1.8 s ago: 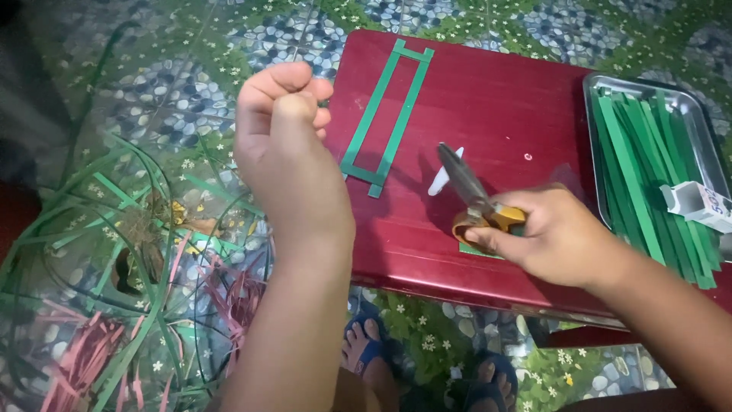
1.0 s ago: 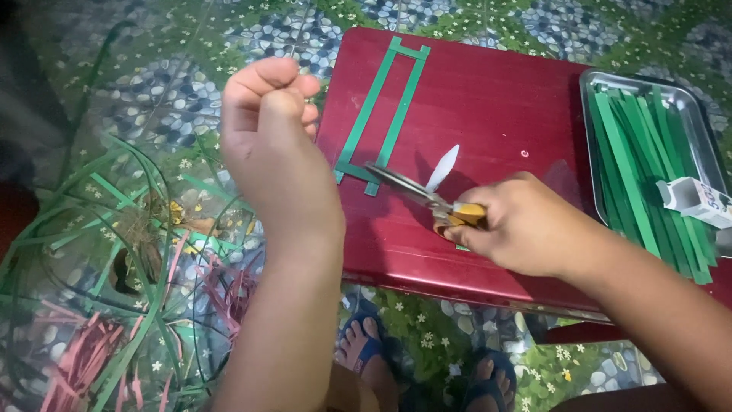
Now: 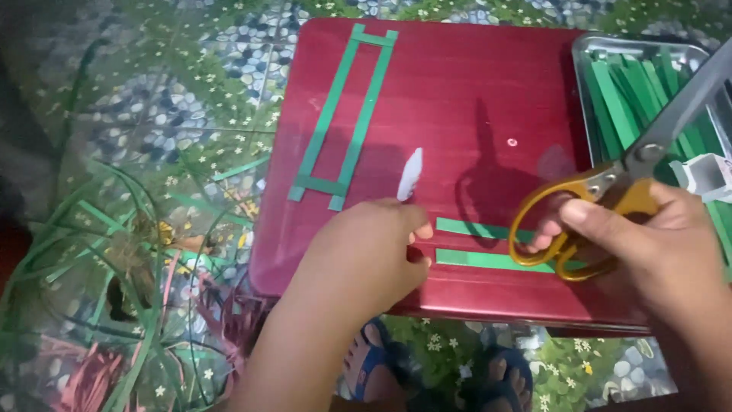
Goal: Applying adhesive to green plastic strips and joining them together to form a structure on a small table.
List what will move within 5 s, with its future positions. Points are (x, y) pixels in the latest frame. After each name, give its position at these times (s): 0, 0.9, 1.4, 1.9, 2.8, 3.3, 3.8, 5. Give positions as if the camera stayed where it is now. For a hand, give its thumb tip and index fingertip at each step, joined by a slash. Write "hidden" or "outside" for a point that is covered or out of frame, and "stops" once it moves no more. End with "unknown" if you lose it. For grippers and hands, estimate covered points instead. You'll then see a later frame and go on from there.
yellow-handled scissors: (633, 167) (594, 180) (593, 178) (597, 178) (593, 186) (598, 183) (604, 175) (606, 176)
left hand: (414, 259)/(421, 243) (428, 262)/(424, 263) (431, 265)/(432, 261) (457, 226)/(438, 231) (429, 273)/(440, 272) (431, 278)/(436, 262) (425, 276)/(430, 270) (440, 286)/(439, 267)
right hand: (561, 211)/(561, 223) (544, 214)/(542, 222) (546, 213)/(544, 223) (545, 214)/(547, 224) (545, 219)/(539, 231) (551, 215)/(541, 221) (556, 209)/(552, 226) (557, 206)/(557, 219)

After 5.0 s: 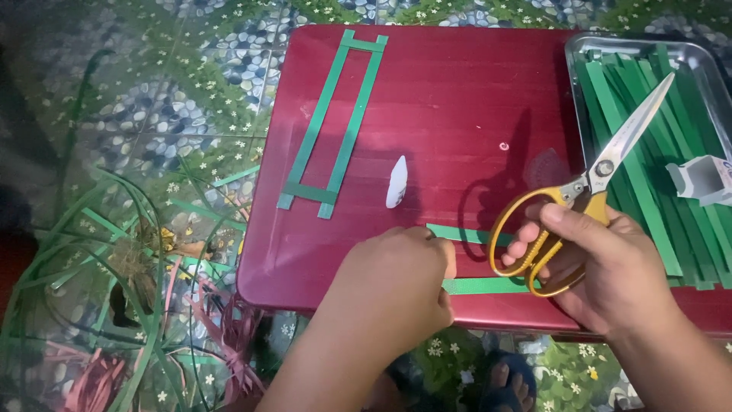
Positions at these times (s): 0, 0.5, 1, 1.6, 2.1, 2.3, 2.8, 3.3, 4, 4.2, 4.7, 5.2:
yellow-handled scissors: (591, 182) (591, 181) (594, 188) (519, 221) (510, 229) (509, 228) (517, 224) (473, 222) (396, 230) (379, 235) (395, 233) (509, 219)
left hand: (427, 295)/(426, 277) (432, 294)/(428, 275) (429, 279)/(448, 258) (490, 247)/(487, 221) (496, 254)/(488, 218) (510, 251)/(499, 221) (596, 180)/(520, 250) (503, 167)/(466, 239) (351, 173)/(349, 236) (325, 186)/(335, 243) (352, 177)/(357, 237) (553, 187)/(498, 250)
right hand: (544, 213)/(544, 226) (543, 213)/(537, 221) (530, 222)/(526, 229) (483, 254)/(495, 254) (485, 264)/(497, 268) (485, 266)/(499, 264) (468, 265)/(500, 269) (461, 263)/(471, 263) (430, 264)/(430, 259) (412, 259)/(435, 259) (431, 263)/(420, 256) (462, 273)/(470, 265)

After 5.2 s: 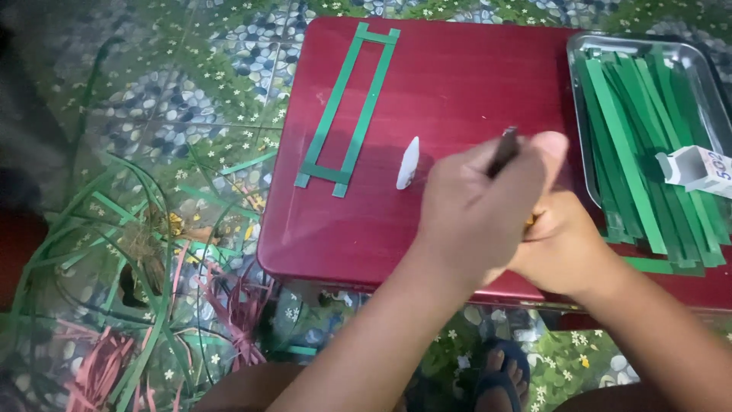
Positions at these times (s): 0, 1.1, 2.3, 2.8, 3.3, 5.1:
yellow-handled scissors: (512, 189) (402, 208) (390, 214) (404, 188) (350, 190) hidden
left hand: (553, 152)/(504, 206) (351, 155)/(355, 206) (331, 165)/(343, 208) unknown
right hand: (467, 246)/(475, 237) (426, 232)/(435, 226) (415, 232)/(426, 220) (443, 218)/(425, 189) (451, 223)/(426, 138) unknown

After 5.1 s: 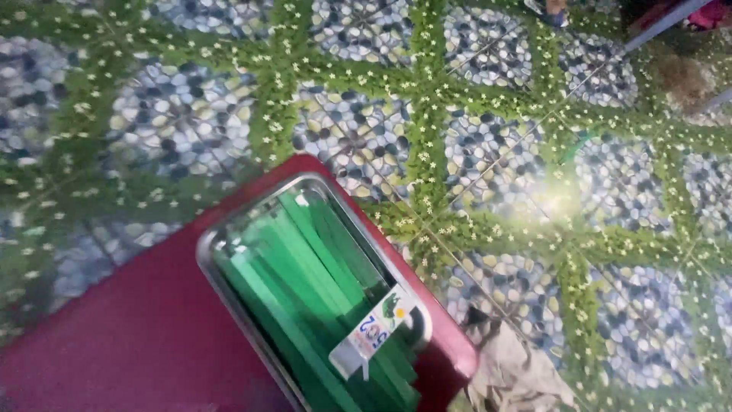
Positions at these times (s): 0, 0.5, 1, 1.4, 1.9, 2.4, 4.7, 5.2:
green plastic strip: (572, 154) (572, 154) (572, 154) (572, 154) (601, 163) (559, 156) (505, 308) outside

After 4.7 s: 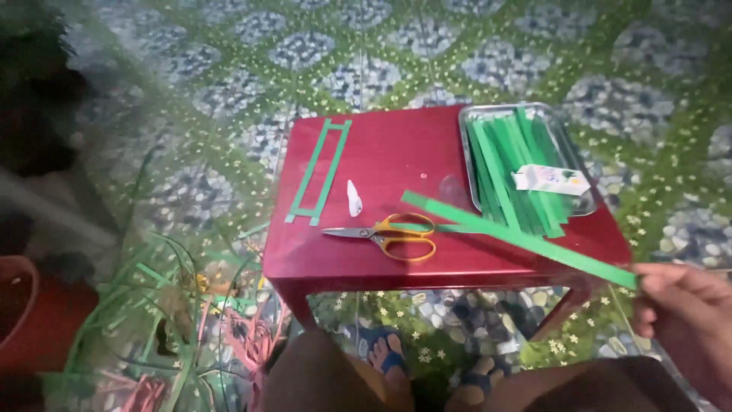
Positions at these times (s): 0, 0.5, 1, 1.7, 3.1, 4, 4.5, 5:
yellow-handled scissors: (375, 235) (375, 235) (375, 235) (375, 235) (375, 235) (374, 226) (385, 239) (382, 150)
green plastic strip: (518, 238) (432, 192) (477, 184) (481, 186) (404, 230) (469, 213) (473, 203) (505, 172)
right hand: (649, 284)/(632, 272) (546, 169)/(535, 161) (584, 160)/(580, 155) (583, 163)/(571, 162) (463, 233)/(448, 231) (475, 232)/(475, 212) (486, 223)/(488, 206) (520, 198)/(526, 184)

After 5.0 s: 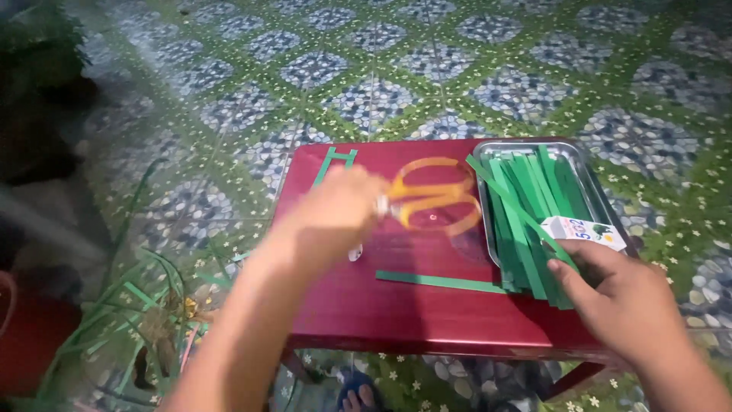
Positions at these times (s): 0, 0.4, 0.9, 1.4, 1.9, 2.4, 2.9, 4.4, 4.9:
green plastic strip: (534, 227) (482, 282) (452, 306) (432, 302) (407, 295) (396, 304) hidden (392, 302) (392, 302)
green plastic strip: (455, 284) (455, 284) (455, 284) (455, 284) (423, 277) (410, 275) (392, 291) (417, 300) (437, 295)
left hand: (368, 207)/(368, 230) (384, 200)/(391, 194) (371, 162)/(378, 166) (356, 291)/(354, 310) (344, 281)/(347, 304) (342, 287)/(326, 316) (403, 272)/(415, 269) (363, 253)/(420, 276) (355, 249)/(371, 274)
right hand: (556, 266)/(561, 247) (502, 310)/(488, 282) (462, 323)/(446, 292) (460, 322)/(449, 293) (460, 301)/(445, 280) (435, 285)/(437, 282) (442, 320)/(441, 327) (477, 333)/(453, 276) (467, 321)/(464, 291)

